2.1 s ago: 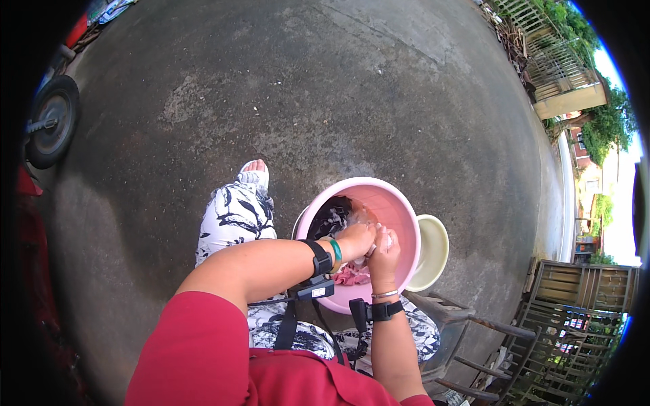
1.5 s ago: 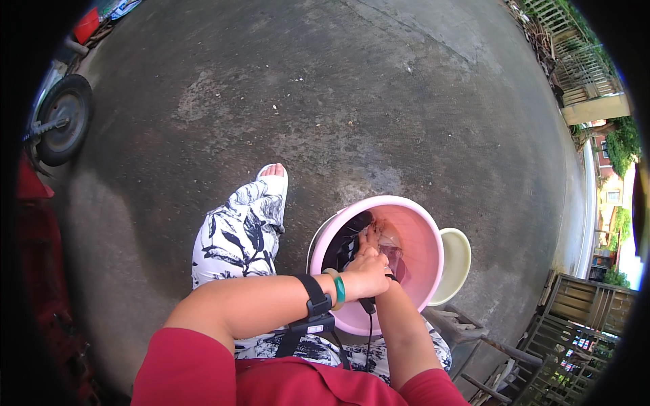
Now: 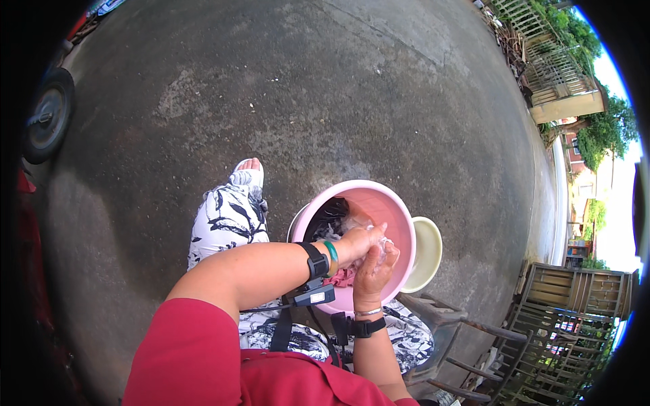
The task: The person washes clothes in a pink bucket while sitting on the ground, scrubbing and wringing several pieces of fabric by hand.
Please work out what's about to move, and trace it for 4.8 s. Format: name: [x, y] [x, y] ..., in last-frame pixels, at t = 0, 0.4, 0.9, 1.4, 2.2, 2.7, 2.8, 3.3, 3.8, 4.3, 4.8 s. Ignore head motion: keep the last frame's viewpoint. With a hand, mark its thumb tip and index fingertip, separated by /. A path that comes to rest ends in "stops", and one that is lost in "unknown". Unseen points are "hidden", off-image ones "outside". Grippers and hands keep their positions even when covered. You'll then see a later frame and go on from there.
pale pink cloth: [378, 249] [372, 254] [360, 242] [371, 235] [394, 265] [400, 259] [381, 254] [377, 258] [366, 270] [368, 267] [365, 243]
left hand: [387, 221]/[387, 241] [373, 240]/[367, 239] [357, 268]/[350, 251] [361, 247]/[357, 225] [366, 255]/[365, 242] [372, 252]/[370, 240] [376, 251]/[373, 240] [378, 276]/[377, 258] [397, 254]/[391, 254] [400, 251]/[399, 249] [372, 225]/[370, 221]
right hand: [371, 245]/[382, 242] [385, 234]/[376, 238] [330, 235]/[333, 219] [384, 230]/[380, 225] [422, 269]/[425, 258] [430, 269]/[433, 264] [407, 268]/[401, 266] [381, 251]/[373, 244] [393, 263]/[361, 249] [371, 267]/[362, 249] [338, 243]/[354, 236]

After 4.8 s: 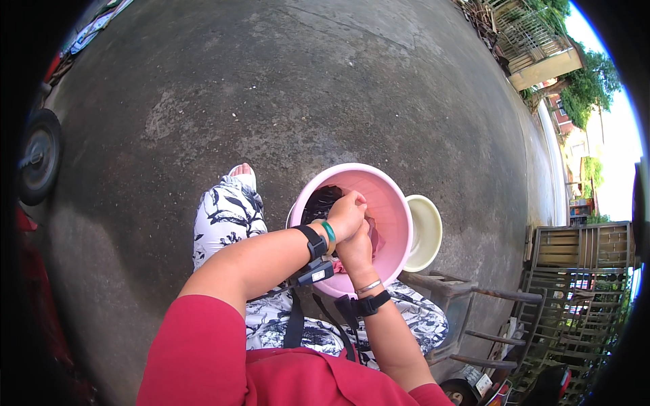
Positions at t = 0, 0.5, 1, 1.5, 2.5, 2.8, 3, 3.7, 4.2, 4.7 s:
pale pink cloth: [364, 225] [381, 249] [373, 250] [368, 239] [376, 231] [377, 211] [371, 231] [450, 261] [472, 235] [451, 236]
left hand: [367, 207]/[364, 204] [401, 220]/[406, 223] [407, 223]/[411, 226] [384, 216]/[385, 220] [373, 219]/[376, 211] [369, 194]/[382, 182] [378, 212]/[392, 204] [377, 215]/[376, 211] [365, 200]/[364, 199] [366, 204]/[365, 202]
right hand: [337, 229]/[351, 219] [403, 243]/[369, 244] [392, 250]/[359, 240] [343, 244]/[343, 243] [385, 244]/[394, 229] [408, 250]/[410, 242] [396, 238]/[396, 230] [508, 254]/[509, 242] [502, 241]/[504, 236] [403, 223]/[400, 220]

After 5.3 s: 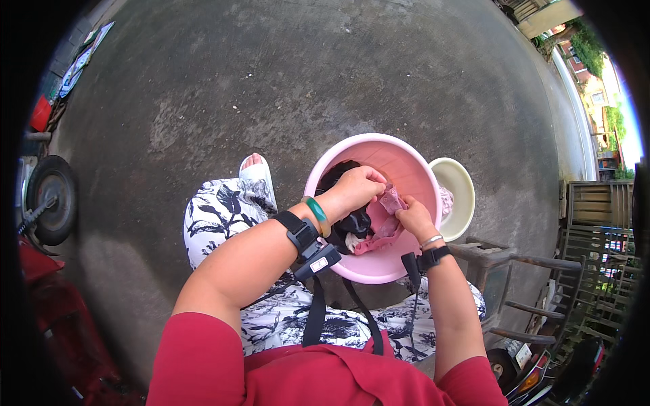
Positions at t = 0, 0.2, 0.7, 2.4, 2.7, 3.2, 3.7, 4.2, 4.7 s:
rose pink garment: [385, 218] [398, 228] [421, 219] [406, 234] [395, 243] [385, 251] [379, 254] [386, 211] [359, 183]
left hand: [384, 189]/[382, 185] [375, 206]/[380, 183] [396, 197]/[398, 189] [398, 199]/[397, 195] [401, 195]/[400, 192] [406, 192]/[403, 192] [411, 195]/[406, 192] [384, 202]/[386, 189] [391, 223]/[395, 214]
right hand: [403, 213]/[402, 203] [420, 221]/[417, 207] [418, 223]/[418, 208] [415, 198]/[407, 192] [392, 212]/[409, 192] [406, 209]/[413, 194] [412, 208]/[410, 192] [417, 184]/[414, 175] [358, 198]/[358, 194]

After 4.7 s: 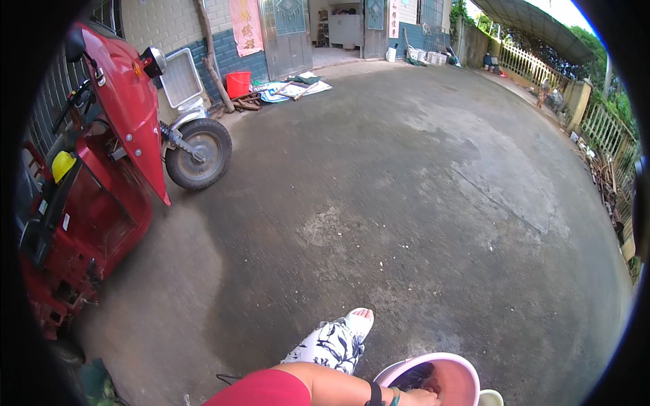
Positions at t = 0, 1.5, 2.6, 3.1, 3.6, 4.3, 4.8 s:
rose pink garment: [432, 386] outside outside [427, 401] [425, 405] stops
left hand: outside outside [398, 403]/[397, 400] [423, 391]/[417, 399] [421, 405]/[427, 402] [418, 399]/[423, 398] [416, 404]/[423, 399]
right hand: [411, 390]/[413, 386] outside outside outside/[414, 402] outside outside outside

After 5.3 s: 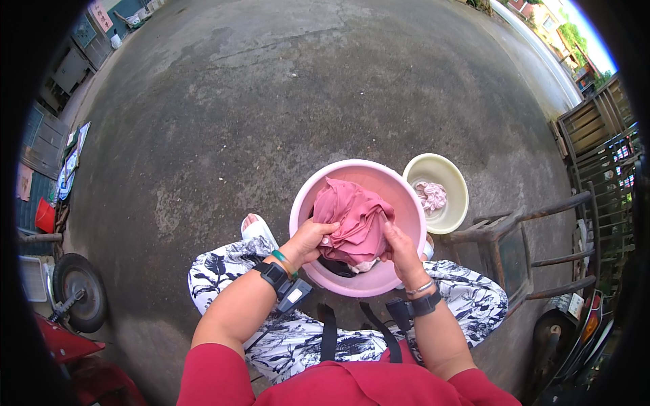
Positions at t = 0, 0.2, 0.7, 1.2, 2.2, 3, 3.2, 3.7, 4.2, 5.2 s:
rose pink garment: [352, 220] [348, 227] [334, 234] [332, 238] [354, 232] [368, 228] [356, 218] [364, 217] [343, 227] [360, 227]
left hand: [341, 224]/[347, 218] [347, 234]/[348, 219] [325, 238]/[328, 232] [319, 243]/[323, 241] [346, 243]/[347, 226] [361, 247]/[370, 214] [355, 237]/[359, 202] [345, 232]/[350, 207] [329, 201]/[347, 212] [343, 200]/[355, 207]
right hand: [384, 229]/[376, 227] [374, 231]/[373, 223] [425, 197]/[416, 194] [391, 248]/[389, 243] [439, 203]/[435, 206] [362, 227]/[354, 212] [370, 221]/[366, 207] [383, 193]/[379, 193] [337, 226]/[342, 220] [369, 208]/[369, 198]

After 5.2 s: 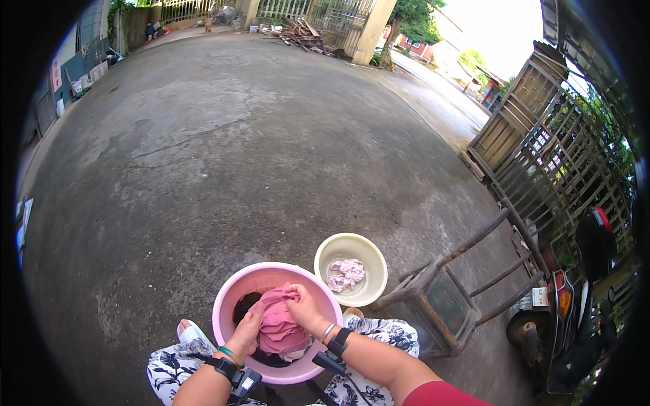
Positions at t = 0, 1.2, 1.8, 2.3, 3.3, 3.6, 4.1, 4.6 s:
rose pink garment: [280, 321] [269, 340] [282, 335] [277, 354] [278, 345] [285, 338] [280, 354] [278, 323]
left hand: [257, 302]/[271, 304] [249, 303]/[261, 309] [267, 307]/[278, 310] [264, 311]/[275, 319] [268, 307]/[281, 315] [269, 306]/[282, 313] [273, 309]/[285, 314] [272, 304]/[278, 317]
right hand: [285, 302]/[283, 293] [258, 319]/[258, 313] [271, 304]/[274, 307] [257, 324]/[259, 322] [263, 323]/[265, 320] [277, 302]/[279, 305] [265, 315]/[267, 316] [273, 329]/[268, 300]

